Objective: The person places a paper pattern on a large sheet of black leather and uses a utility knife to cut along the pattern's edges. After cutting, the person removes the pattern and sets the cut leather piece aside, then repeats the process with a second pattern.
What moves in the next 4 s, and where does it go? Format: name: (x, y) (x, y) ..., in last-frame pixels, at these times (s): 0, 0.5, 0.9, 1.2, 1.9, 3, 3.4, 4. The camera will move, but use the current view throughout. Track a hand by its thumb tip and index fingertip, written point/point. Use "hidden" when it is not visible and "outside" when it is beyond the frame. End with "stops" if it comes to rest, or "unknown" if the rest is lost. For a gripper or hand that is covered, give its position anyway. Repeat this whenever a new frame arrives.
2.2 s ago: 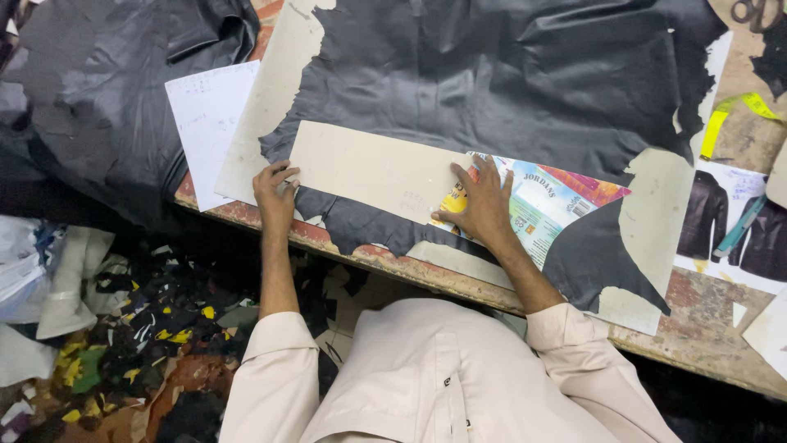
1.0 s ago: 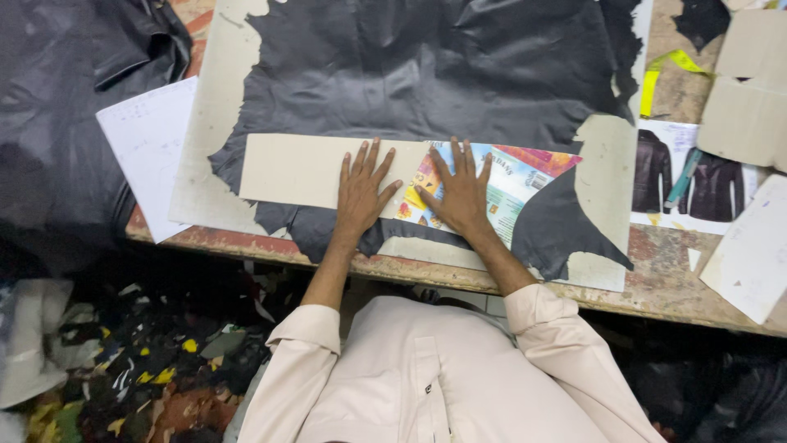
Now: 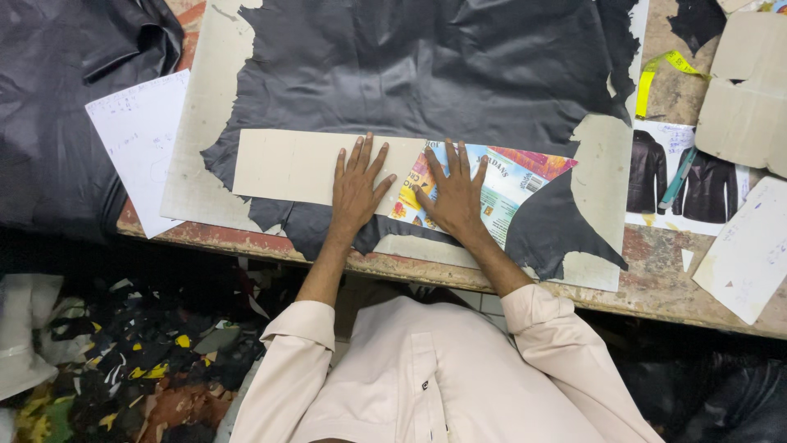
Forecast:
left hand: (396, 178)/(385, 144) (402, 183)/(388, 145) (412, 194)/(395, 148) (417, 191)/(401, 145) (418, 195)/(444, 151) (406, 195)/(429, 153) (407, 196)/(431, 150) (410, 189)/(433, 149)
right hand: (415, 192)/(429, 151) (417, 192)/(430, 152) (490, 221)/(494, 204) (512, 257)/(522, 235) (516, 267)/(521, 233) (503, 263)/(507, 231) (508, 261)/(512, 229) (508, 257)/(514, 227)

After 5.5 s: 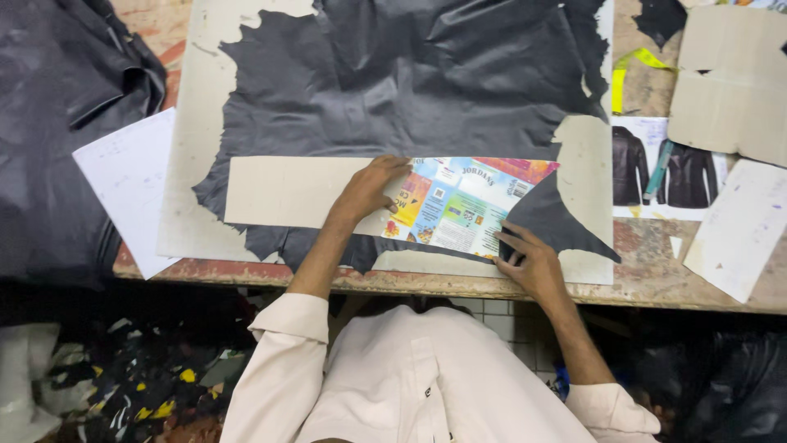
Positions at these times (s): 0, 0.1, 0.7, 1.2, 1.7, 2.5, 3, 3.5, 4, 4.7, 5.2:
teal utility knife: (658, 171) (658, 171) (658, 171) (658, 171) (658, 171) (658, 171) (658, 171) (658, 171) (658, 171) (665, 183) (499, 208)
left hand: (390, 211)/(409, 168) (384, 206)/(403, 162) (322, 186)/(339, 145) (293, 170)/(302, 137) (284, 154)/(295, 118) (289, 168)/(300, 133) (309, 176)/(324, 140) (360, 206)/(388, 180) (389, 256)/(409, 204) (403, 241)/(420, 197) (245, 221)/(256, 202)
right hand: (497, 262)/(498, 233) (491, 258)/(490, 230) (422, 238)/(421, 208) (380, 218)/(382, 192) (366, 198)/(367, 172) (374, 215)/(374, 188) (398, 224)/(398, 199) (463, 268)/(464, 243) (551, 252)/(558, 232) (650, 187)/(660, 177) (502, 220)/(489, 199)

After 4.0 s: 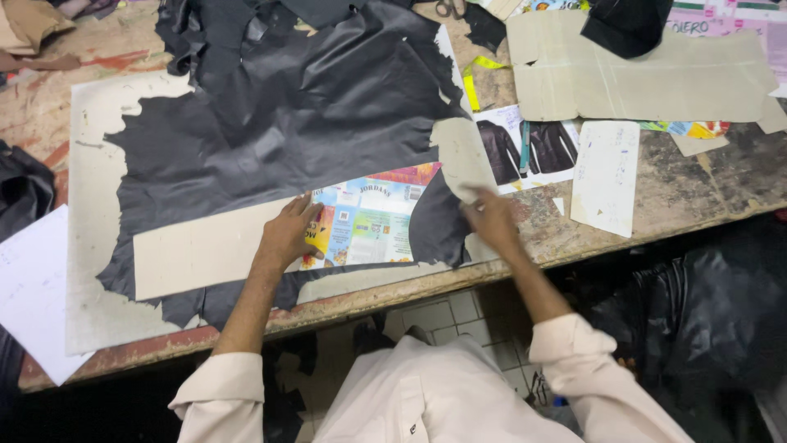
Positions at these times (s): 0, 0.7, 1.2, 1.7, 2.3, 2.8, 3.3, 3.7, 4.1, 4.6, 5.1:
teal utility knife: (525, 148) (537, 122) (399, 179) (154, 223) (68, 256) (163, 250) (267, 259) (278, 250) (333, 242) (438, 245) (371, 302)
left hand: (316, 260)/(321, 203) (323, 239)/(326, 191) (154, 263)/(162, 240) (76, 234)/(100, 214) (67, 227)/(56, 228) (88, 227)/(72, 227) (177, 256)/(176, 224) (271, 262)/(277, 242) (278, 260)/(287, 242) (284, 261)/(287, 248) (259, 295)/(262, 291)
right hand: (462, 208)/(463, 189) (526, 129)/(531, 118) (405, 189)/(388, 174) (167, 225)/(145, 224) (83, 261)/(60, 263) (169, 254)/(151, 255) (275, 264)/(253, 263) (292, 256)/(272, 254) (342, 249)/(322, 247) (457, 247)/(429, 244) (384, 296)/(370, 289)

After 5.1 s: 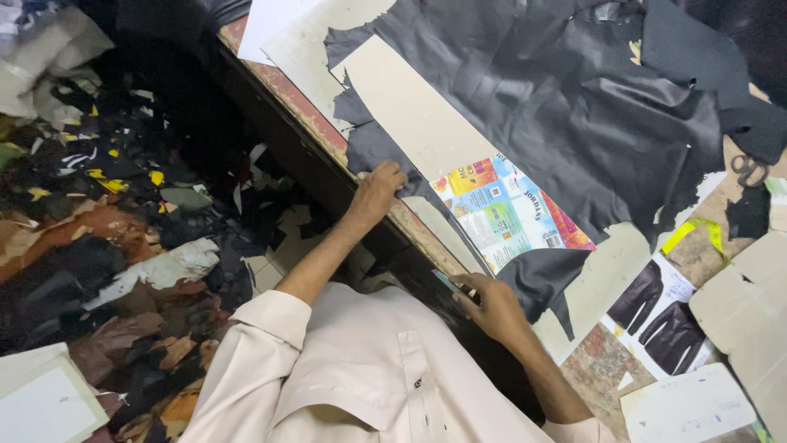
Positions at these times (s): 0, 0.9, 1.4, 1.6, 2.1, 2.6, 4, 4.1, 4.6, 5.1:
teal utility knife: (450, 284) (471, 189) (417, 142) (440, 171) (436, 177) (437, 175) (434, 171) (435, 169) (430, 170) (461, 204)
long ragged black leather strip: (375, 150) (246, 160) hidden hidden hidden hidden hidden hidden hidden hidden
left hand: (397, 183)/(402, 184) (221, 112)/(219, 118) (344, 63)/(351, 57) (385, 85)/(398, 77) (424, 89)/(446, 70) (423, 88)/(445, 70) (420, 85)/(440, 70) (420, 84)/(440, 70) (417, 82)/(436, 69) (417, 80)/(431, 70)
right hand: (463, 293)/(460, 277) (464, 187)/(477, 183) (413, 149)/(425, 145) (433, 166)/(446, 169) (431, 169)/(449, 167) (432, 169)/(448, 166) (429, 165)/(446, 162) (429, 163)/(446, 159) (425, 163)/(441, 162) (453, 202)/(467, 207)

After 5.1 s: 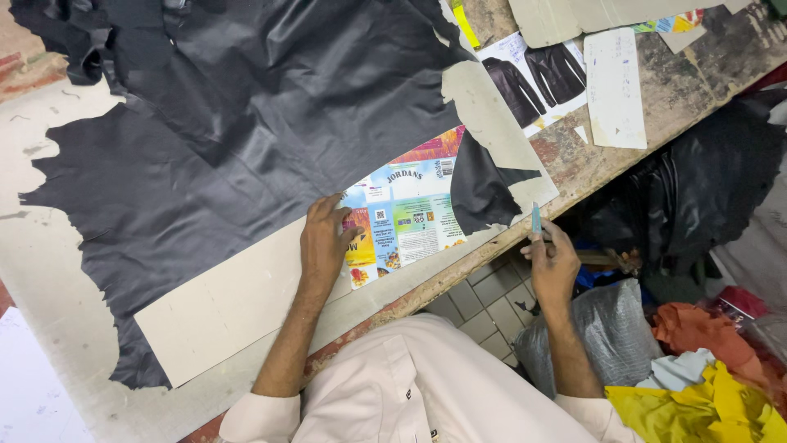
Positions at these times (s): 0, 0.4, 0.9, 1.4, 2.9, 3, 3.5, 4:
teal utility knife: (537, 225) (475, 253) (474, 250) (482, 230) (450, 181) (451, 191) (510, 248) (631, 121)
pointed black leather offcut: hidden hidden hidden hidden (487, 187) (487, 187) (487, 187) (575, 159)
left hand: (359, 232)/(348, 211) (359, 234)/(346, 210) (358, 232)/(346, 207) (362, 231)/(350, 200) (433, 184)/(457, 114) (435, 186)/(459, 116) (456, 187)/(483, 125) (507, 181)/(519, 150)
right hand: (534, 234)/(539, 219) (462, 253)/(467, 234) (462, 250)/(465, 232) (478, 240)/(479, 224) (445, 188)/(451, 168) (446, 200)/(451, 177) (514, 263)/(499, 236) (640, 129)/(627, 114)

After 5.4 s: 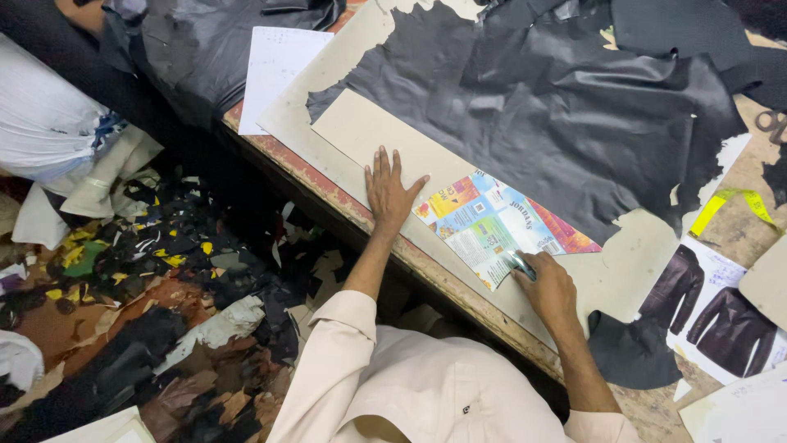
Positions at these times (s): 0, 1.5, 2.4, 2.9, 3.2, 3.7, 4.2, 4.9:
teal utility knife: (521, 265) (469, 129) (345, 51) (383, 80) (426, 115) (488, 165) (537, 204) (627, 280)
left hand: (431, 175)/(393, 145) (396, 137)/(384, 123) (394, 114)/(346, 62) (395, 118)/(347, 64) (395, 124)/(347, 66) (398, 135)/(351, 74) (399, 137)/(349, 76) (390, 137)/(343, 80)
right hand: (514, 273)/(520, 254) (472, 140)/(459, 120) (344, 58)/(337, 46) (385, 89)/(376, 76) (428, 123)/(419, 113) (493, 174)/(476, 159) (546, 209)/(524, 193) (635, 301)/(623, 269)

